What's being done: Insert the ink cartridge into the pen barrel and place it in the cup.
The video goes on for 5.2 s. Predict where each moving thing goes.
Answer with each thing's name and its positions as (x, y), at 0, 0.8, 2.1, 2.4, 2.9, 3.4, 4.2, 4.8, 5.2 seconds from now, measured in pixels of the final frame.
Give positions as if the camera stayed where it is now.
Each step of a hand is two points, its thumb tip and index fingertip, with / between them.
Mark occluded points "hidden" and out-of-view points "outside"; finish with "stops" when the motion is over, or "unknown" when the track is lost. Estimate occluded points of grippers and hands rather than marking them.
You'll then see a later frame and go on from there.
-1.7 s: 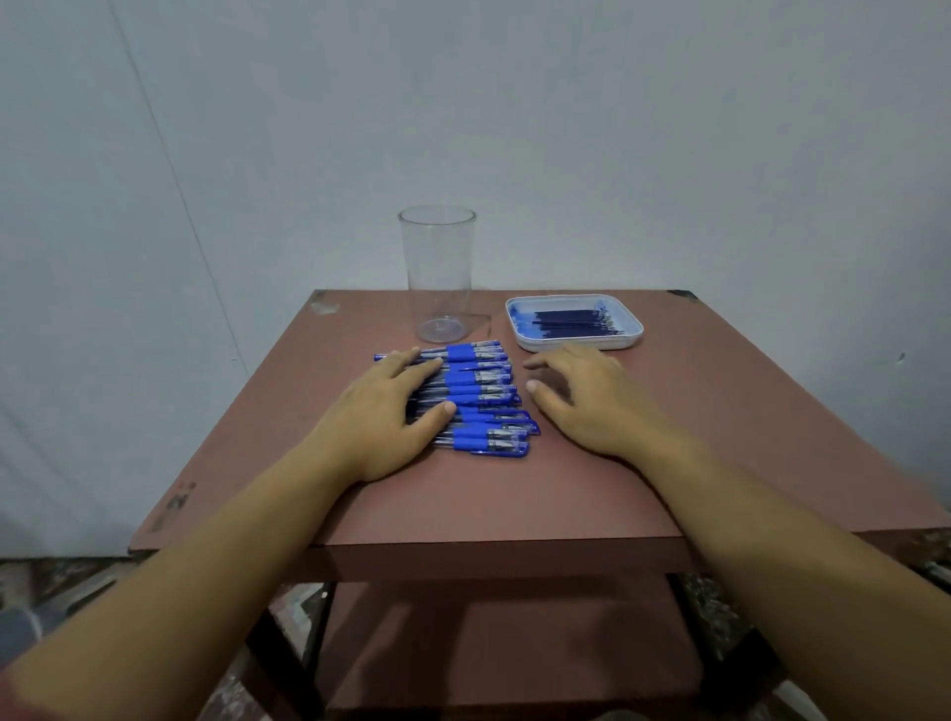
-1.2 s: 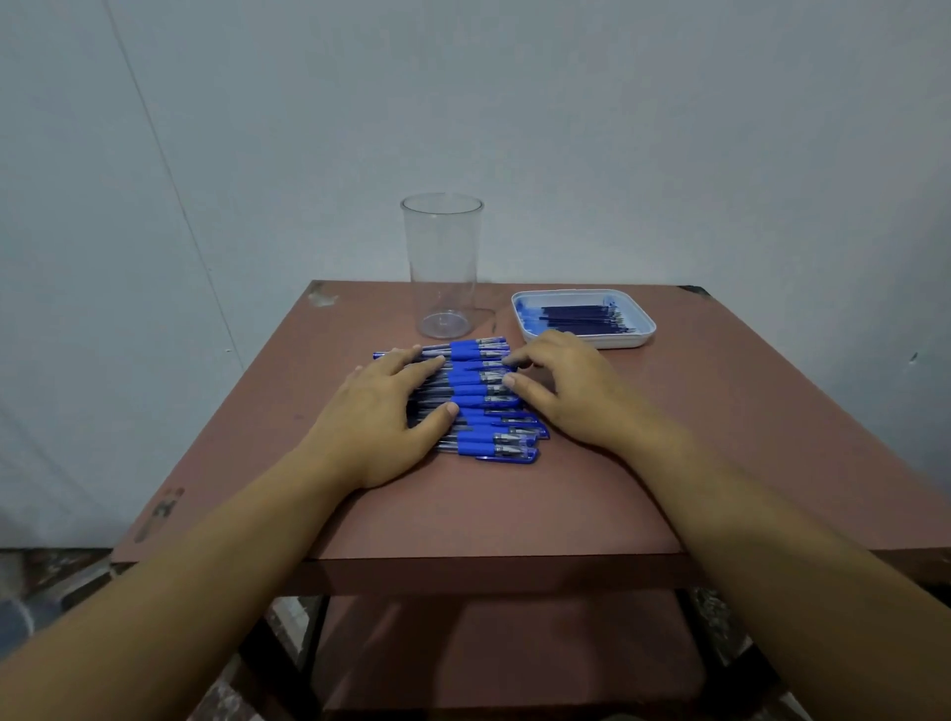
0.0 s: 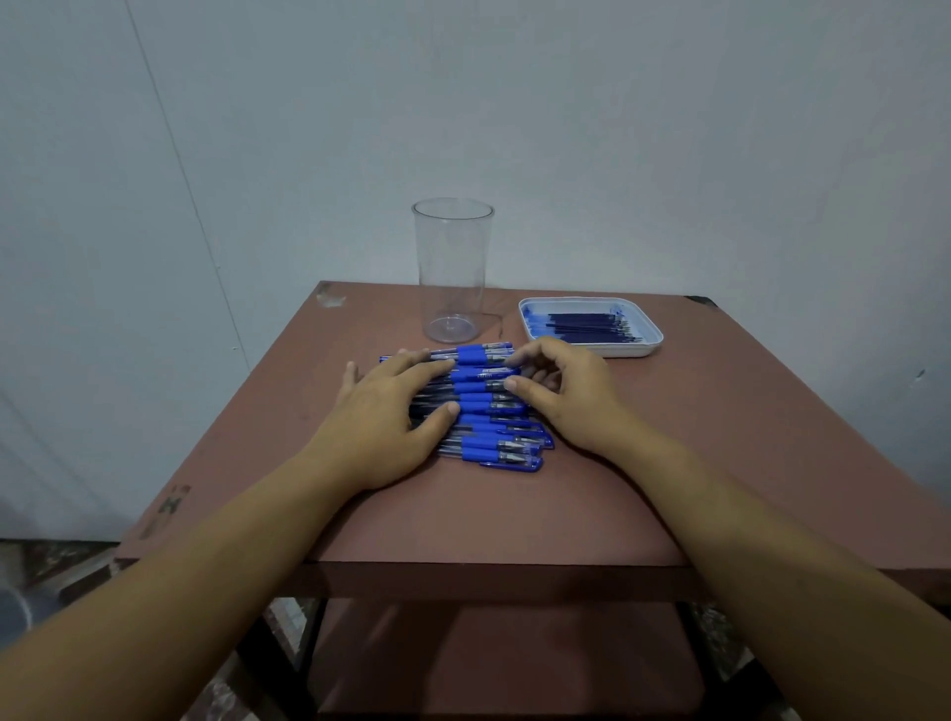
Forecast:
blue gel pen with clear barrel: (464, 373) (490, 354) (477, 356) (482, 354) (496, 361) stops
clear pen cap with blue clip: hidden (533, 345) (562, 376) (561, 402) stops
small metal pen tip cone: hidden hidden (512, 352) (516, 350) (531, 358) stops
left hand: (454, 399)/(452, 356) (509, 365)/(513, 342) (486, 363)/(493, 345) (491, 358)/(499, 337) (496, 363)/(511, 342) stops
right hand: (504, 382)/(505, 366) (535, 352)/(530, 330) (574, 378)/(571, 371) (574, 413)/(573, 402) (532, 360)/(528, 355) (533, 356)/(528, 349) (529, 364)/(527, 353) (530, 360)/(526, 357) (528, 368)/(525, 345)

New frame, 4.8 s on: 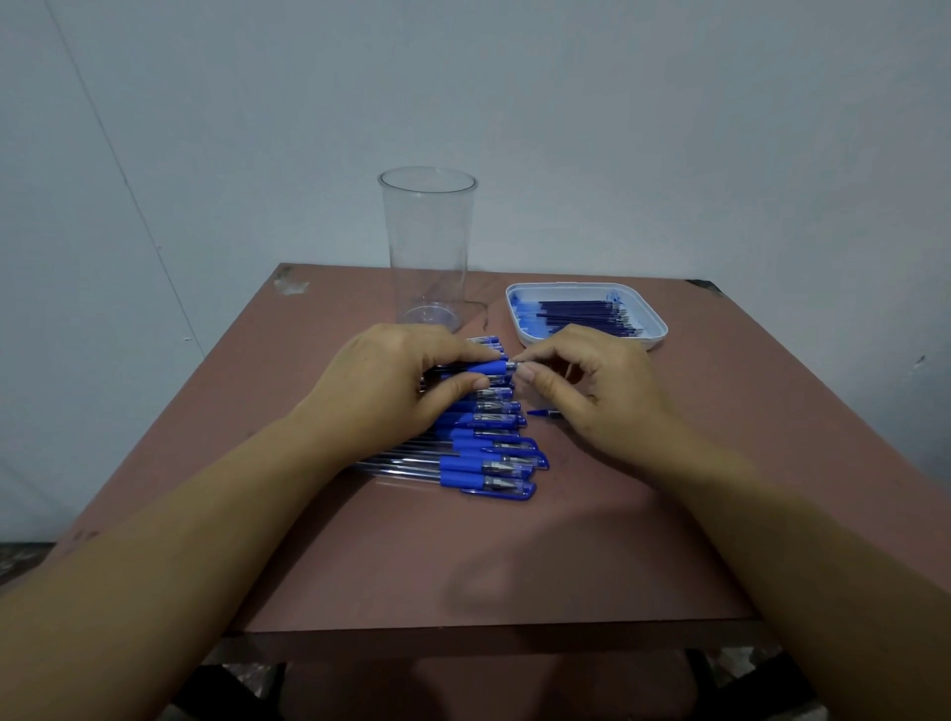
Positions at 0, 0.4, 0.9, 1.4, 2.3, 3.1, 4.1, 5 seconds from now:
blue gel pen with clear barrel: (478, 369) (476, 366) (466, 359) (459, 359) (465, 362) (454, 359) (446, 352) (438, 341)
small metal pen tip cone: (516, 364) (522, 363) (545, 350) (543, 397) stops
blue ink cartridge: hidden hidden (512, 353) (505, 357) (539, 351) (572, 358) (582, 373) (584, 371)
left hand: (479, 374)/(496, 345) (483, 369)/(498, 344) (471, 364)/(485, 339) (461, 367)/(472, 337) (469, 367)/(482, 344) (463, 366)/(472, 341) (452, 359)/(461, 333) (439, 351)/(453, 325)
right hand: (521, 364)/(516, 359) (519, 373)/(515, 347) (540, 358)/(533, 343) (553, 390)/(525, 392) (553, 367)/(549, 345) (561, 366)/(552, 354) (598, 366)/(591, 360) (571, 306)/(569, 306)

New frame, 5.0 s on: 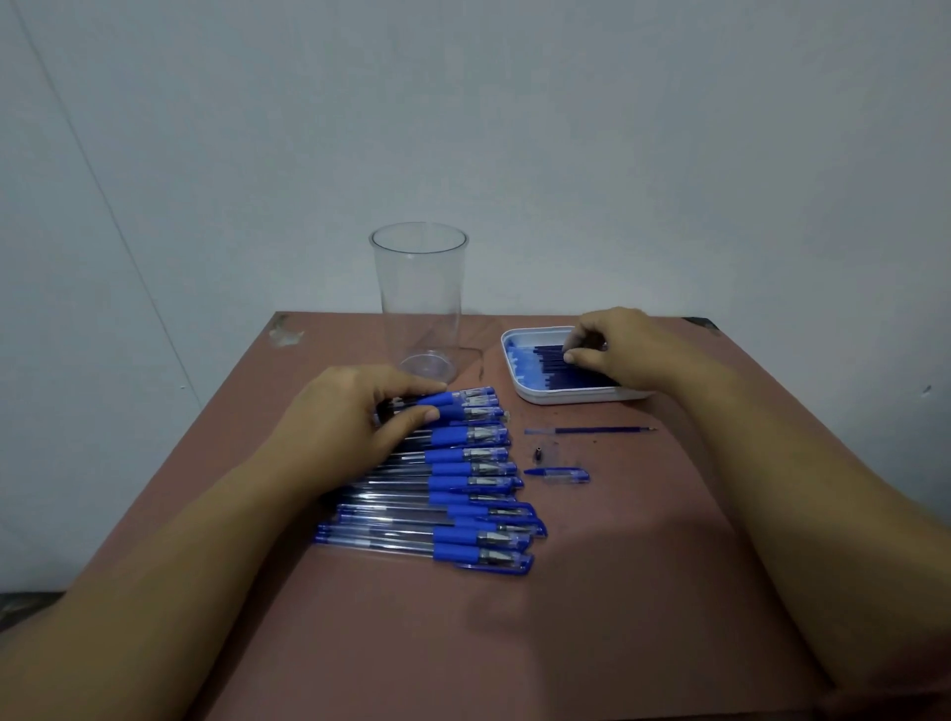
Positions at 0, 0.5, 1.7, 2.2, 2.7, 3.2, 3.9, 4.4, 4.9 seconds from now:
blue gel pen with clear barrel: (431, 400) (434, 402) (451, 421) (447, 413) (449, 415) (450, 416) (459, 420) stops
small metal pen tip cone: (538, 455) (538, 455) (538, 455) (538, 455) (538, 455) (535, 412) (505, 417) stops
blue ink cartridge: (565, 358) (563, 394) (507, 418) (509, 407) hidden hidden hidden hidden hidden
left hand: (432, 410)/(447, 382) (438, 411)/(450, 382) (459, 428)/(468, 400) (452, 424)/(467, 393) (455, 425)/(468, 395) (457, 426)/(468, 396) (468, 429)/(480, 399) stops
right hand: (567, 354)/(565, 354) (574, 405)/(561, 389) (517, 426)/(497, 401) (527, 415)/(512, 388) (530, 433)/(522, 413) (532, 418)/(530, 411) (499, 424)/(494, 412) (500, 431)/(490, 393) (502, 424)/(494, 403)

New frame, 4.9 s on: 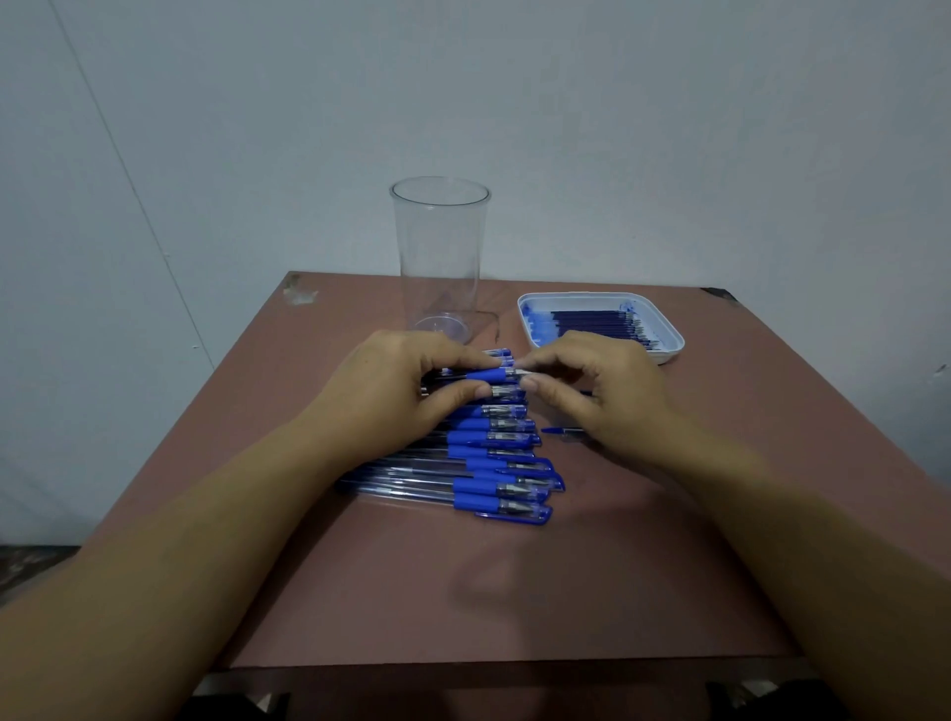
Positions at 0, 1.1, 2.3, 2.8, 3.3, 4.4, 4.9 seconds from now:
blue gel pen with clear barrel: (478, 375) (482, 378) (486, 377) (484, 382) (501, 320) (449, 267) (449, 267)
clear pen cap with blue clip: (562, 431) (562, 431) (541, 373) (532, 380) (574, 293) (473, 227) (473, 227)
left hand: (489, 383)/(499, 355) (492, 385)/(502, 357) (488, 389)/(502, 356) (486, 390)/(495, 363) (474, 343)/(460, 274) (431, 287)/(394, 175) (463, 432)/(454, 362)
right hand: (521, 381)/(513, 360) (522, 382)/(519, 369) (531, 385)/(528, 367) (520, 388)/(518, 373) (547, 309)/(564, 276) (479, 216)/(485, 188) (496, 367)/(488, 356)

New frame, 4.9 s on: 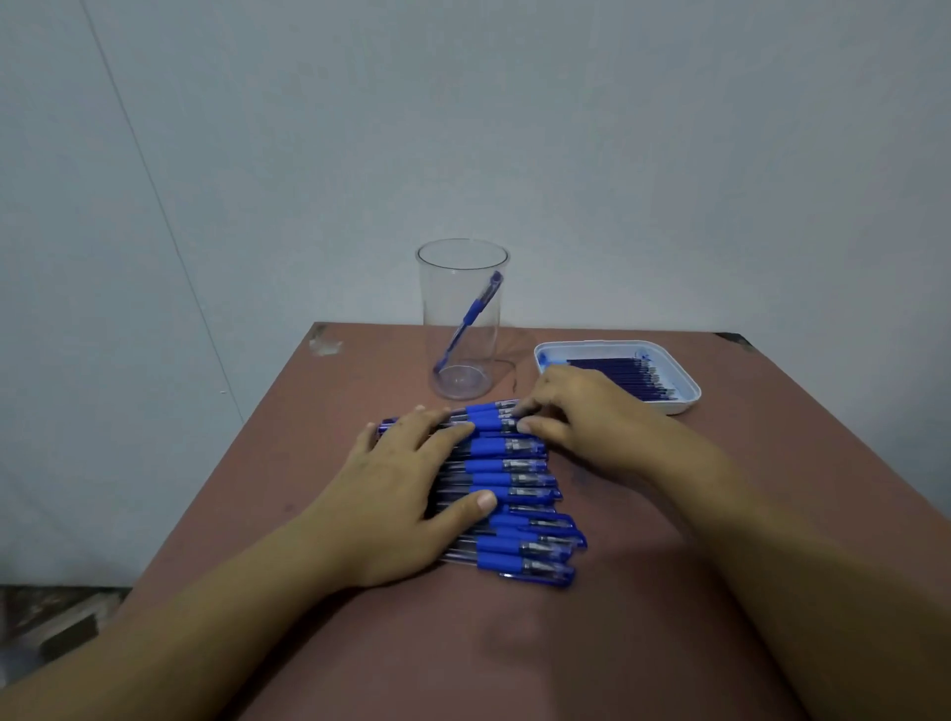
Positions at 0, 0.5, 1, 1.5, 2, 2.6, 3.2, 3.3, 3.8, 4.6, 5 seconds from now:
blue gel pen with clear barrel: (473, 410) (502, 404) (557, 422) (544, 447) (543, 481) (526, 467) (530, 478) (529, 480) (524, 481) (517, 483) (513, 470)
clear pen cap with blue clip: (508, 404) (526, 395) (574, 414) (571, 432) (578, 444) (587, 494) stops
small metal pen tip cone: hidden hidden hidden hidden hidden (557, 441) (567, 443) (569, 442) (563, 439) (565, 440) (590, 421)
left hand: (485, 490)/(475, 416) (508, 450)/(503, 384) (542, 431)/(538, 406) (526, 435)/(550, 409) (524, 446)/(567, 441) (520, 450)/(531, 423) (531, 454)/(548, 428) (529, 451)/(546, 428) (529, 450)/(542, 423) (526, 450)/(539, 421) (517, 437)/(531, 417)
right hand: (515, 419)/(507, 407) (535, 386)/(528, 396) (583, 404)/(571, 403) (567, 431)/(559, 425) (581, 439)/(572, 434) (596, 511)/(588, 493) (557, 452)/(556, 437) (558, 447)/(562, 430) (559, 440)/(554, 434) (555, 444)/(557, 427) (582, 425)/(579, 413)

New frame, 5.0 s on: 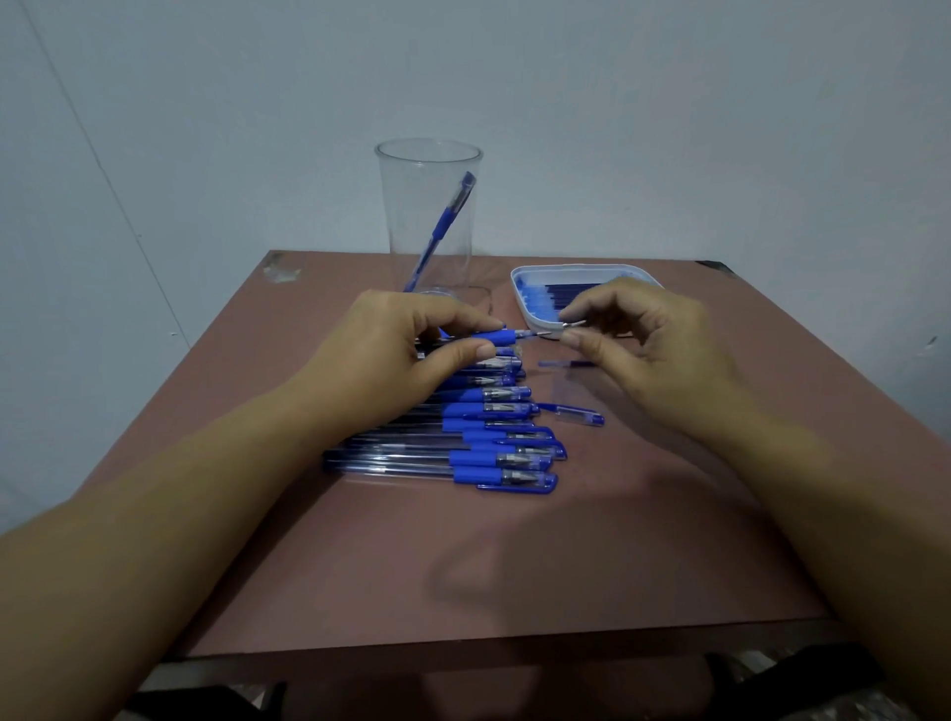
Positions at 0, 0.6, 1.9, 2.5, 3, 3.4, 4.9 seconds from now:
blue gel pen with clear barrel: (487, 337) (484, 342) (485, 348) (467, 325) (465, 323) stops
small metal pen tip cone: (572, 324) (558, 389) stops
blue ink cartridge: (539, 333) (529, 340) (577, 344) (602, 360) stops
blue ink cartridge: hidden hidden hidden hidden hidden (579, 298) (572, 324)
left hand: (493, 345)/(508, 325) (492, 353)/(506, 329) (497, 360)/(509, 335) (473, 338)/(485, 316) (468, 337)/(481, 311) (468, 333)/(479, 309) (471, 328)/(481, 301)
right hand: (564, 334)/(560, 316) (561, 389)/(531, 379) (556, 353)/(545, 335) (602, 364)/(595, 356) (600, 331)/(596, 324) (582, 307)/(574, 293) (569, 337)/(574, 323)

